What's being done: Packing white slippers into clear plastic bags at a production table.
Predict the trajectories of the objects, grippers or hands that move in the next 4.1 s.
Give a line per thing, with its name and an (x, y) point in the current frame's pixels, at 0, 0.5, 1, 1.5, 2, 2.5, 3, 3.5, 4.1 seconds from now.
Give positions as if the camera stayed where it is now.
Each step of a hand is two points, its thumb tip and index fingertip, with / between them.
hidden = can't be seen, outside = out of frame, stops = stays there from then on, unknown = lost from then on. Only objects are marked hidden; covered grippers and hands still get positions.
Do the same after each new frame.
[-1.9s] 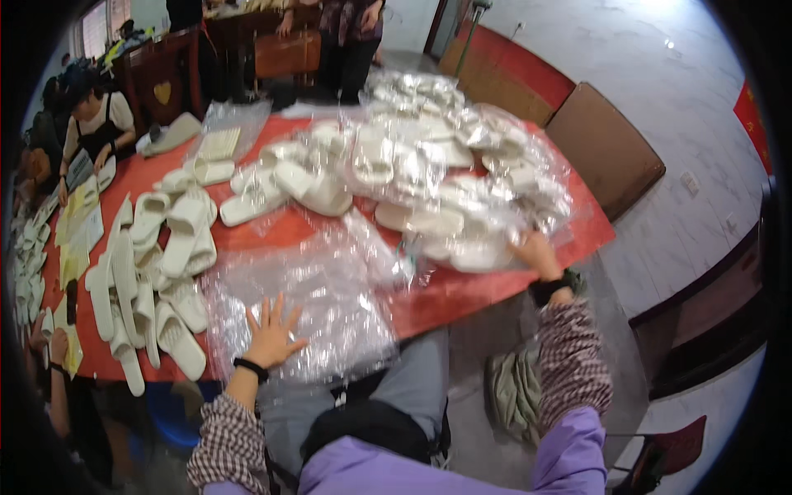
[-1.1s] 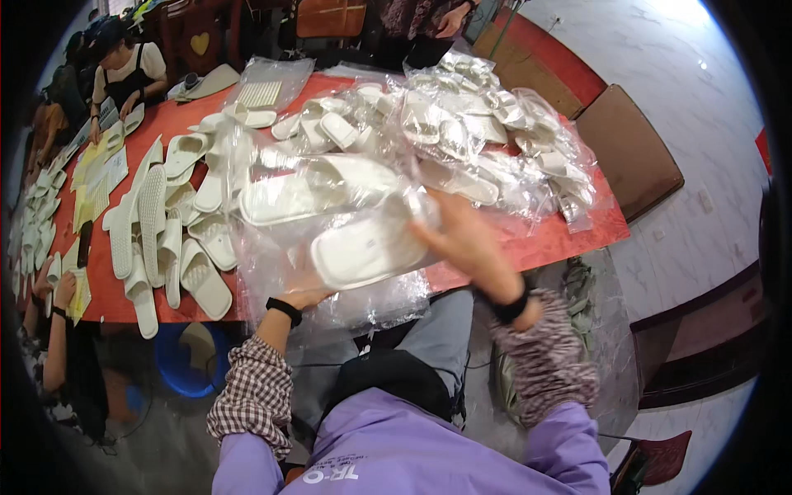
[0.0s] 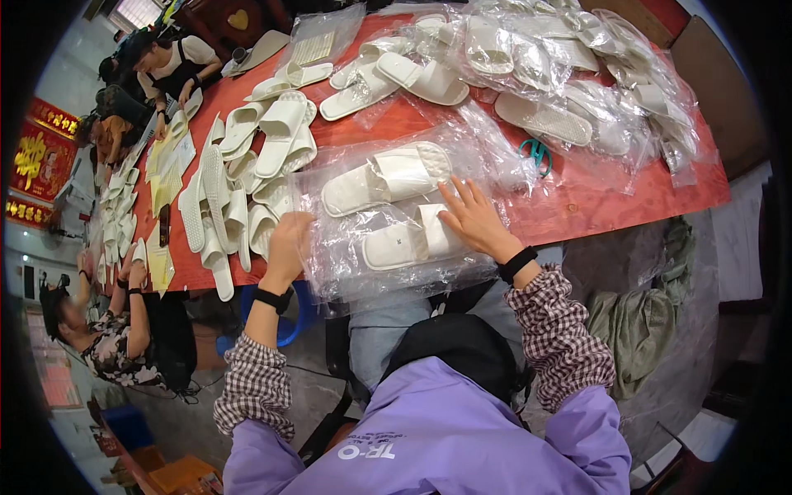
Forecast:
white slipper: (386, 178) (391, 180) (344, 187) (199, 228) (365, 205) (371, 203) (367, 213) stops
white slipper: (418, 239) (418, 239) (378, 229) (232, 261) (417, 202) (425, 200) stops
left hand: (310, 233)/(310, 218) (399, 232)/(410, 195) (358, 221)/(369, 197) (199, 263)/(205, 248) (405, 209)/(384, 195) (407, 233)/(392, 210) (423, 224)/(405, 202) (420, 230)/(405, 207) (407, 268)/(407, 235)
right hand: (442, 216)/(445, 182) (440, 216)/(447, 179) (431, 224)/(443, 181) (430, 231)/(438, 180) (437, 220)/(444, 183) (553, 211)/(550, 204) (547, 183)/(546, 189) (569, 190)/(566, 191) (740, 294)/(730, 303)

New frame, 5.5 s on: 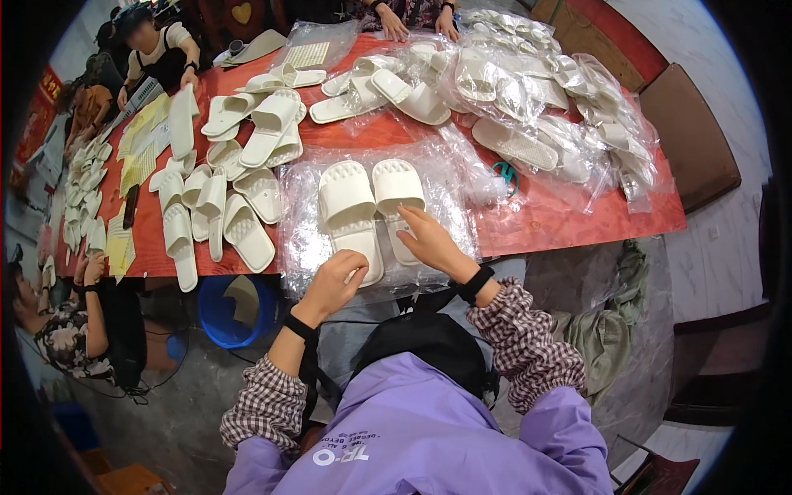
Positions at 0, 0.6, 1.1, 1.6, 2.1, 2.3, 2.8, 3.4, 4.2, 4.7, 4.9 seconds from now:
left hand: (365, 272)/(365, 267) (366, 234)/(360, 236) (369, 237)/(363, 237) (375, 243)/(356, 214) (372, 249)/(357, 219) (351, 244)/(353, 228) (364, 190)/(367, 187) (367, 185)/(371, 185) (374, 189)/(377, 189) stops
right hand: (400, 233)/(401, 208) (394, 228)/(391, 216) (400, 161)/(399, 159) (345, 166)/(341, 152) (326, 178)/(331, 175) (354, 170)/(358, 172) (372, 184)/(373, 180) (384, 176)/(383, 170) (384, 184)/(381, 179) (383, 186)/(386, 185) (382, 189)/(384, 187)

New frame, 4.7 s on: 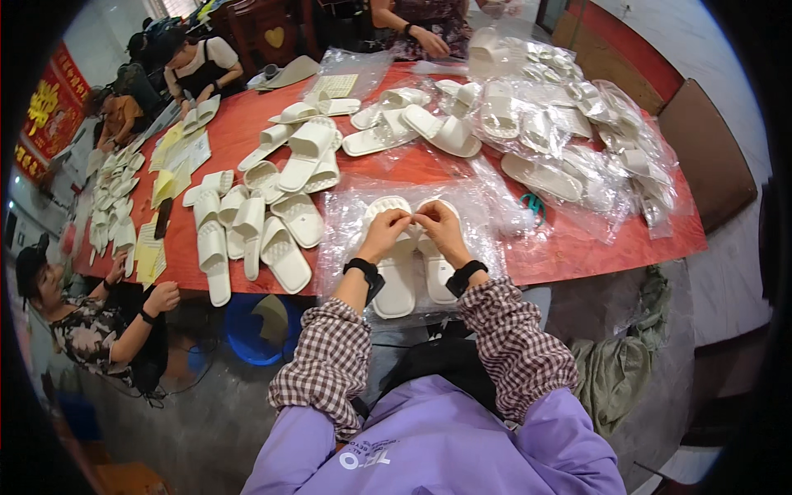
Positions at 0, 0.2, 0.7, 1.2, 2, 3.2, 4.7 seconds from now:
white slipper: (392, 260) (392, 260) (388, 255) (250, 158) (250, 178) (250, 178) hidden
white slipper: (439, 256) (439, 256) (437, 249) (235, 192) (248, 191) stops
white slipper: (541, 177) (541, 177) (541, 177) (541, 177) (541, 177) (418, 285) (433, 272)
white slipper: hidden hidden hidden hidden hidden (437, 235) (423, 218)
clear plastic bag: (546, 179) (546, 179) (546, 179) (546, 179) (546, 179) (426, 255) (414, 242)
left hand: (408, 221)/(411, 221) (409, 222)/(412, 224) (381, 200)/(387, 204) (196, 151)/(192, 146) (417, 290)/(423, 262) (343, 240)/(362, 232) (352, 239)/(358, 227)
right hand: (416, 217)/(419, 215) (415, 219)/(417, 217) (462, 237)/(459, 226) (437, 254)/(449, 224) (568, 200)/(566, 206) (404, 298)/(398, 264) (477, 206)/(473, 204)

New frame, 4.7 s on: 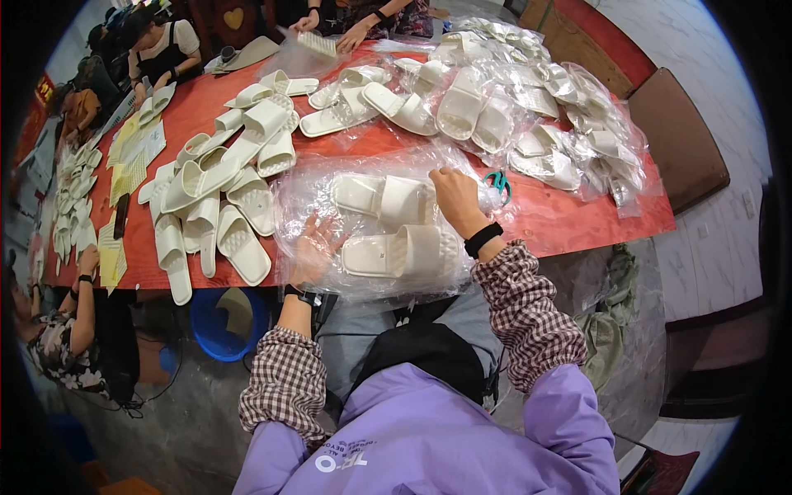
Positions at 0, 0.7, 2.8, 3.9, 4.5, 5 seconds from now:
white slipper: (398, 254) (392, 245) (277, 235) hidden hidden hidden
white slipper: (386, 198) (373, 192) (254, 195) hidden hidden hidden
white slipper: (540, 141) (540, 141) (540, 141) (540, 141) (540, 141) (549, 155)
clear plastic bag: (543, 156) (543, 156) (543, 156) (543, 156) (536, 159) (548, 175)
left hand: (313, 223)/(319, 210) (300, 237)/(291, 208) (237, 226)/(245, 228) (383, 255)/(384, 225) stops
right hand: (442, 184)/(438, 182) (419, 209)/(421, 188) (412, 225)/(423, 195) (481, 183)/(475, 182) (543, 180)/(561, 167) (559, 185)/(576, 182)

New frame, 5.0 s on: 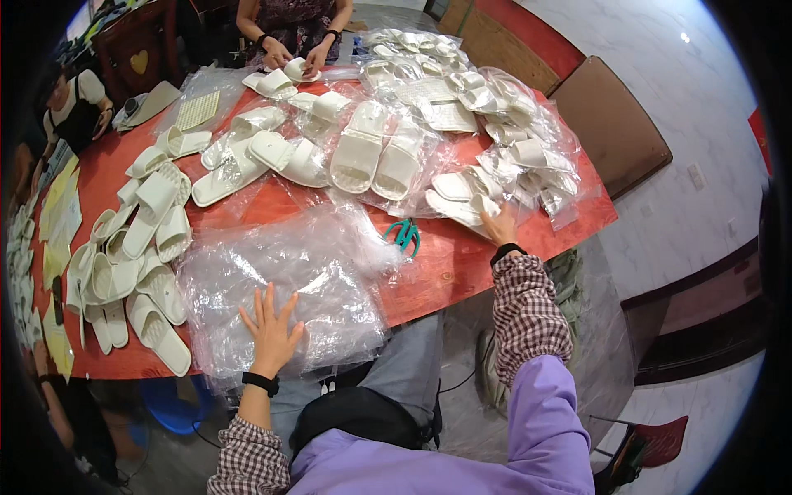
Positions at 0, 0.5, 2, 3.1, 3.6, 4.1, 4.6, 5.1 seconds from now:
white slipper: (465, 184) (496, 142) (273, 267) (122, 308) (227, 277) (246, 300) (246, 325) (246, 325)
white slipper: (464, 213) (480, 169) (295, 326) (155, 344) (278, 312) (308, 301) (309, 309) (309, 309)
clear plastic bag: (468, 200) (491, 144) (273, 297) (269, 305) (283, 305) stops
left hand: (298, 328)/(294, 298) (305, 321)/(297, 289) (244, 326)/(265, 298) (137, 354)/(135, 338) (243, 330)/(242, 309) (292, 329)/(285, 307) (268, 342)/(267, 324) (288, 338)/(282, 318)
right hand: (481, 211)/(501, 202) (546, 166)/(541, 171) (321, 289)/(325, 257) (304, 314)/(309, 269) (305, 307)/(310, 264) (327, 283)/(322, 258) (459, 268)/(453, 259) (411, 237)/(405, 229)

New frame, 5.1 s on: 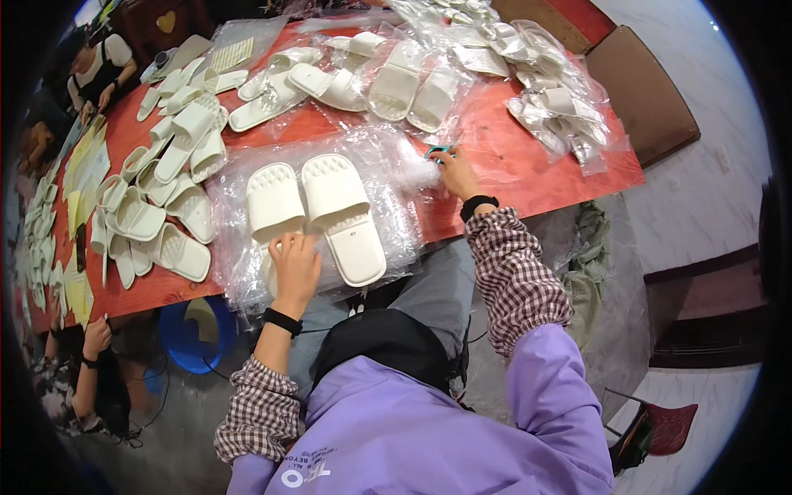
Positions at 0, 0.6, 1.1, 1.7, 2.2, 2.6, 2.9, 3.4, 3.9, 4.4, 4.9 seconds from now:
teal-handled scissors: (439, 152) (457, 204) (346, 261) (491, 187) (489, 180) stops
left hand: (315, 257)/(311, 234) (301, 259)/(300, 255) (304, 259)/(303, 255) (244, 278)/(249, 273) (110, 362)/(109, 351) (171, 389)/(171, 385) (166, 361)/(165, 358) (188, 316)/(191, 312) (331, 254)/(314, 227) (326, 264)/(324, 238) (342, 313)/(347, 305)
right hand: (440, 164)/(433, 156) (459, 215)/(449, 199) (343, 261)/(358, 275) (486, 188)/(485, 182) (472, 184)/(473, 173) (445, 183)/(442, 187) (451, 176)/(451, 184) (454, 185)/(452, 185) (611, 234)/(609, 221) (510, 234)/(502, 229) (526, 256)/(525, 242)

